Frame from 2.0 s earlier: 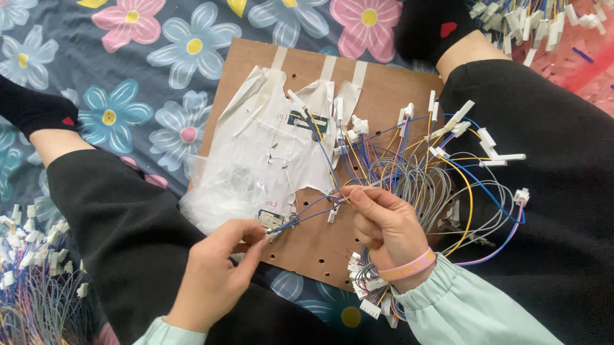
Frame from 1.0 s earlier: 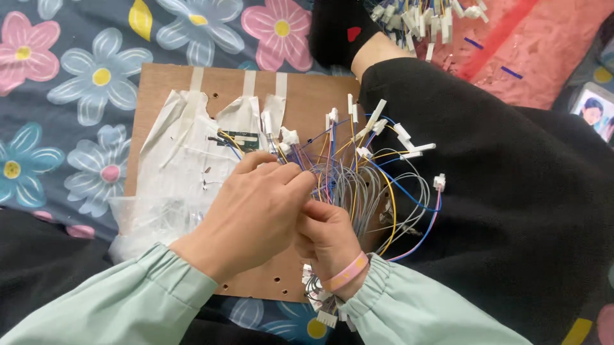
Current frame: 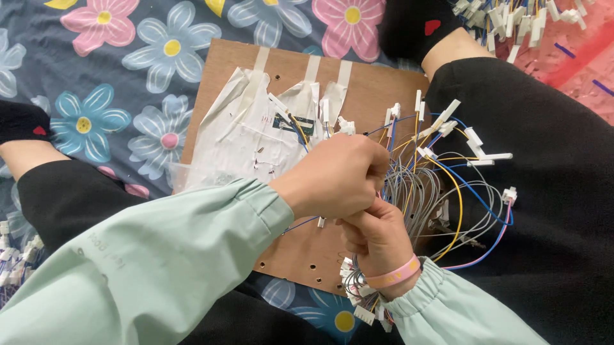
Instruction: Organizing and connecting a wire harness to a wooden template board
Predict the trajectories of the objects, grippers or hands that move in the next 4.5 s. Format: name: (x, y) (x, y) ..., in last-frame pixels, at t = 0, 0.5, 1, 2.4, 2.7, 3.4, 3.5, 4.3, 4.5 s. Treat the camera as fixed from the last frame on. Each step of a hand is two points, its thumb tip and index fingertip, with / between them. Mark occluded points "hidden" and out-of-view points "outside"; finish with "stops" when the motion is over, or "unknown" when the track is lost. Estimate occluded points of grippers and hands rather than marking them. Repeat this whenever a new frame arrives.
multicolored wire harness with white connectors: (357, 203) (356, 205) (349, 203) (359, 188) (335, 197) (332, 199) (340, 198) (334, 188) (337, 189)
left hand: (367, 182)/(366, 190) (371, 180)/(369, 184) (370, 175)/(366, 178) (367, 185)/(367, 182) (260, 243)/(254, 221) (319, 239)/(321, 220) (333, 258)/(339, 240) (284, 152)/(288, 140) (299, 162)/(282, 128)
right hand: (346, 209)/(347, 209) (343, 211)/(349, 213) (343, 208)/(338, 206) (350, 207)/(344, 207) (343, 200)/(342, 211) (347, 196)/(337, 200) (351, 191)/(339, 198) (353, 190)/(335, 191) (354, 188)/(333, 187)

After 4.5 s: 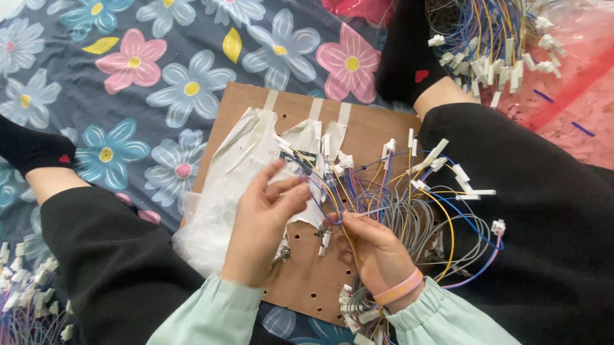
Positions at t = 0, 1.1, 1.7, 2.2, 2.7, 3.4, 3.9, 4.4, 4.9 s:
left hand: (303, 194)/(287, 162) (342, 245)/(350, 246) (340, 239)/(351, 236) (349, 242)/(352, 239) (356, 246)/(361, 246) (343, 239)/(350, 241) (341, 238)/(353, 236) (339, 239)/(349, 240) (343, 242)/(349, 243)
right hand: (352, 217)/(332, 217) (353, 216)/(328, 221) (352, 217)/(320, 220) (350, 220)/(325, 221) (352, 217)/(332, 220) (352, 214)/(326, 218) (353, 216)/(329, 217) (350, 219)/(325, 215) (349, 217)/(323, 219)

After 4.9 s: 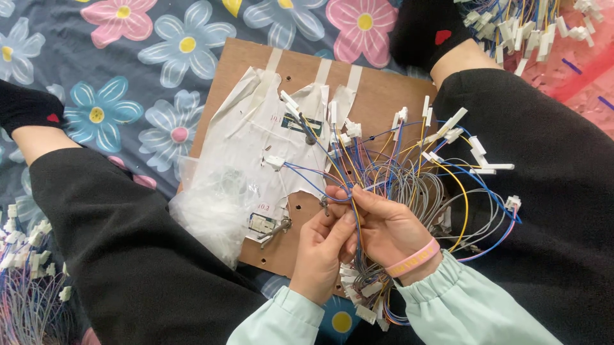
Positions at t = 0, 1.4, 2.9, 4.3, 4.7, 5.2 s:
multicolored wire harness with white connectors: (350, 196) (336, 198) (347, 181) (338, 275) (341, 320) (352, 275)
left hand: (350, 218)/(356, 219) (314, 134)/(326, 145) (399, 193)/(416, 174) (326, 294)/(301, 294) (313, 323)/(310, 321) outside/(338, 310)
right hand: (357, 192)/(330, 193) (343, 205)/(335, 202) (358, 199)/(352, 190) (419, 170)/(366, 203) (369, 204)/(371, 188) (381, 210)/(383, 183)

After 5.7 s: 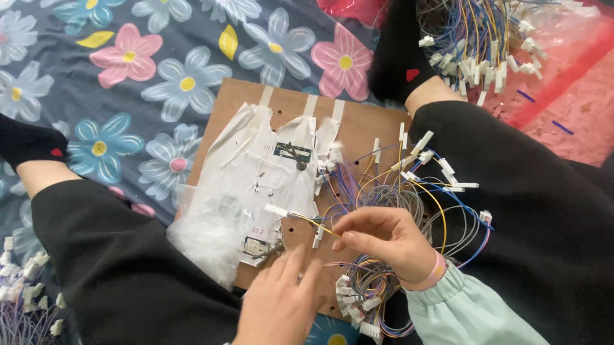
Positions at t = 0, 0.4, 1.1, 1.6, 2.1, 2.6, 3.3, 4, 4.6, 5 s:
multicolored wire harness with white connectors: (343, 266) (324, 311) (319, 307) stops
multicolored wire harness with white connectors: (336, 234) (346, 229) (348, 291) (345, 236) (388, 210) (373, 213) (349, 198) (371, 205) (373, 208) (351, 200)
left hand: (314, 297)/(315, 268) (331, 327)/(329, 326) (282, 205)/(287, 175) (345, 190)/(350, 183) (395, 203)/(411, 180) (310, 251)/(310, 225) (326, 190)/(339, 179) (369, 219)/(370, 204) (365, 222)/(363, 222) (332, 201)/(330, 203)
right hand: (347, 240)/(338, 229) (352, 222)/(338, 209) (357, 290)/(346, 287) (342, 257)/(329, 241) (373, 226)/(367, 205) (417, 179)/(391, 188) (354, 214)/(336, 185) (379, 215)/(355, 176) (406, 206)/(404, 188) (437, 184)/(424, 153)

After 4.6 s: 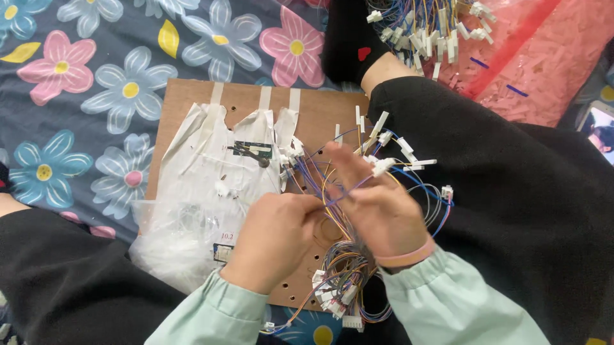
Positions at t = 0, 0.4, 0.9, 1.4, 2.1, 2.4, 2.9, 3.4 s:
multicolored wire harness with white connectors: (328, 203) (310, 197) (286, 209) (276, 233) (253, 230) (252, 235) (262, 249) (262, 253)
left hand: (324, 218)/(323, 218) (289, 200)/(289, 202) (288, 221)/(291, 206) (275, 288)/(279, 282) (233, 288)/(231, 244) (220, 273)/(223, 252) (199, 268)/(205, 261) (204, 306)/(200, 271)
right hand: (360, 197)/(354, 179) (390, 170)/(375, 140) (353, 165)/(339, 158) (305, 180)/(272, 227) (269, 207)/(243, 191) (282, 208)/(260, 206) (283, 250)/(290, 254) (299, 234)/(321, 259)

